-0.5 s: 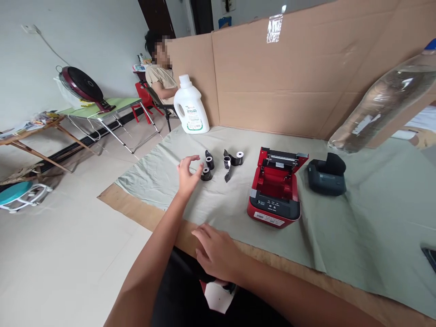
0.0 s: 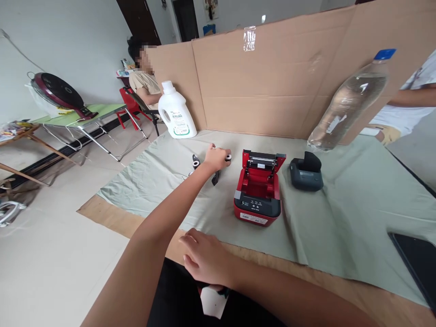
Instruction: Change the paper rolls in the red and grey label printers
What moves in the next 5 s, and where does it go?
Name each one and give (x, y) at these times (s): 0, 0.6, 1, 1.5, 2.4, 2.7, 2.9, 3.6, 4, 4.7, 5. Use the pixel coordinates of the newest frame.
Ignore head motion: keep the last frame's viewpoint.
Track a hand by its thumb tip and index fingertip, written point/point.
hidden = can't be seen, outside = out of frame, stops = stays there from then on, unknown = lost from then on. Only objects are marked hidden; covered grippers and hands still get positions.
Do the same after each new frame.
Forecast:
black and white paper roll: (228, 160) (238, 177) (255, 176) (255, 185) (256, 193) (256, 193) hidden hidden hidden hidden hidden
left hand: (228, 161)/(228, 157) (227, 179)/(240, 166) (236, 195)/(245, 193) (248, 215)/(260, 216) (250, 212)/(262, 209) (248, 211)/(259, 209) (246, 209)/(257, 207) (247, 190)/(250, 190) (252, 180)/(253, 178) (241, 188)/(246, 167) (241, 189)/(246, 167)
right hand: (187, 257)/(180, 245) (239, 173)/(235, 173) (260, 181)/(253, 172) (268, 187)/(255, 185) (283, 157)/(276, 162) (279, 160)/(277, 165) (275, 184)/(270, 185) (267, 186)/(265, 163) (267, 190)/(261, 170) (265, 192)/(267, 164) (264, 193)/(270, 164)

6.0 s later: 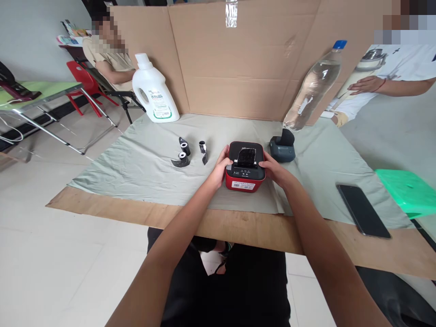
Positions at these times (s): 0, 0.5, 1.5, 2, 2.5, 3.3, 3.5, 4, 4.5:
red label printer: (245, 168) (246, 168) (244, 132) stops
grey label printer: (282, 149) (282, 149) (282, 149) (282, 145) (261, 163) (248, 174) stops
left hand: (231, 161)/(234, 145) (238, 162)/(241, 159) (236, 129)/(238, 115) (222, 142)/(222, 141) (230, 167)/(234, 157) (228, 182)/(239, 168) stops
right hand: (257, 163)/(253, 148) (260, 171)/(261, 152) (243, 144)/(251, 121) (273, 151)/(298, 136) (250, 174)/(279, 155) (238, 185)/(261, 168) (239, 185)/(260, 168) (238, 184)/(260, 168) (241, 181)/(260, 168)

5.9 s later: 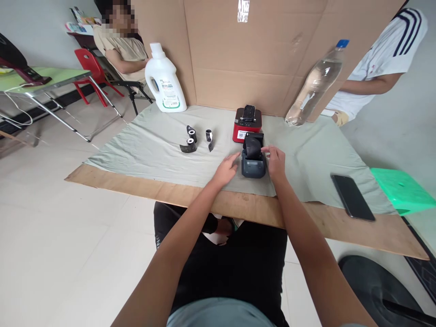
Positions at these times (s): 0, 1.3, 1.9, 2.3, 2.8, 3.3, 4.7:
grey label printer: (253, 162) (252, 152) stops
black paper roll: (253, 150) (244, 148) (231, 146) (231, 147) (228, 151) (236, 154) (229, 153)
left hand: (235, 166)/(242, 152) (238, 152)/(236, 146) (231, 150)/(229, 144) (232, 152)/(227, 144) (233, 154)/(228, 145) (240, 163)/(235, 141) (227, 160)/(227, 142)
right hand: (271, 144)/(262, 151) (249, 153)/(249, 150) (236, 148)/(234, 144) (234, 148)/(231, 145) (232, 150)/(230, 146) (236, 149)/(233, 150) (229, 158)/(225, 149)

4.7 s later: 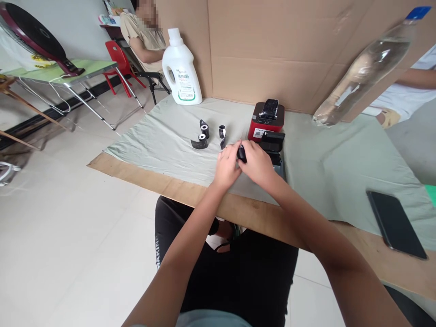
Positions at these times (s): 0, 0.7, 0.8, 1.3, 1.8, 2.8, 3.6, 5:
grey label printer: (275, 155) (275, 155) (275, 155) (275, 155) (275, 155) (275, 155) (272, 162) (269, 164)
black paper roll: (204, 130) (204, 130) (204, 130) (204, 128) (223, 122) (273, 152) (271, 159) hidden
black paper roll: (242, 153) (230, 119) (229, 124) hidden hidden (230, 125) stops
left hand: (239, 161)/(241, 141) (242, 168)/(239, 145) (242, 168)/(239, 145) (248, 163)/(244, 151) (242, 163)/(236, 143) (263, 171)/(272, 170) (263, 170)/(271, 170) (250, 163)/(262, 152)
right hand: (242, 159)/(238, 149) (231, 124)/(228, 116) (230, 128)/(228, 119) (207, 123)/(209, 119) (226, 121)/(232, 108) (271, 155)/(266, 145) (272, 145)/(268, 145) (276, 163)/(274, 155)

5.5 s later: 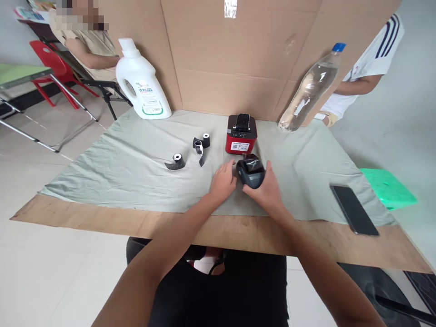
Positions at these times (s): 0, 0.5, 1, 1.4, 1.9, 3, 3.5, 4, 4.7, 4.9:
red label printer: (241, 135) (241, 135) (242, 135) (247, 152) (247, 163) (245, 165) (247, 159) stops
grey label printer: (251, 173) (282, 145) stops
left hand: (233, 178)/(236, 160) (248, 192)/(250, 179) (228, 136)/(226, 129) (232, 161)/(230, 146) (223, 174)/(226, 160) (223, 177)/(231, 165) (225, 177)/(230, 161) (236, 183)/(243, 173) (230, 186)/(240, 178) (223, 177)/(228, 179)
right hand: (245, 183)/(269, 158) (274, 153)/(298, 140) (242, 148)/(256, 128) (244, 166)/(258, 139) (244, 181)/(261, 156) (267, 140)/(256, 138) (253, 140)/(255, 150) (249, 145)/(245, 160) (247, 161)/(246, 158) (251, 158)/(248, 153)

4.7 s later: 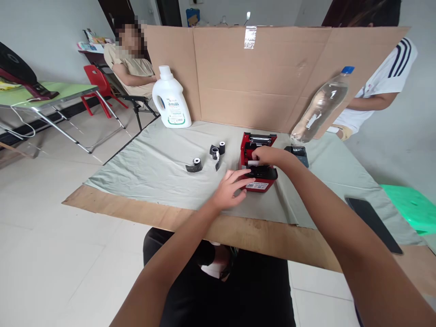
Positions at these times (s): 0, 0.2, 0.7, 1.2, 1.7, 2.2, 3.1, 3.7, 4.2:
black and white paper roll: (253, 163) (258, 160) (242, 152) (234, 155) (235, 156) (237, 163) (229, 157) (202, 138) (197, 151)
left hand: (244, 189)/(254, 182) (239, 180)/(242, 183) (237, 153)/(237, 147) (233, 156)/(232, 156) (236, 162)/(230, 155) (240, 174)/(237, 150) (229, 163)/(229, 145) (229, 162)/(216, 148) (230, 163)/(220, 151)
right hand: (260, 168)/(260, 165) (264, 164)/(262, 160) (242, 156)/(241, 156) (237, 160)/(233, 154) (238, 157)/(235, 152) (236, 162)/(231, 151) (229, 160)/(226, 156) (201, 142)/(201, 137) (196, 154)/(197, 150)

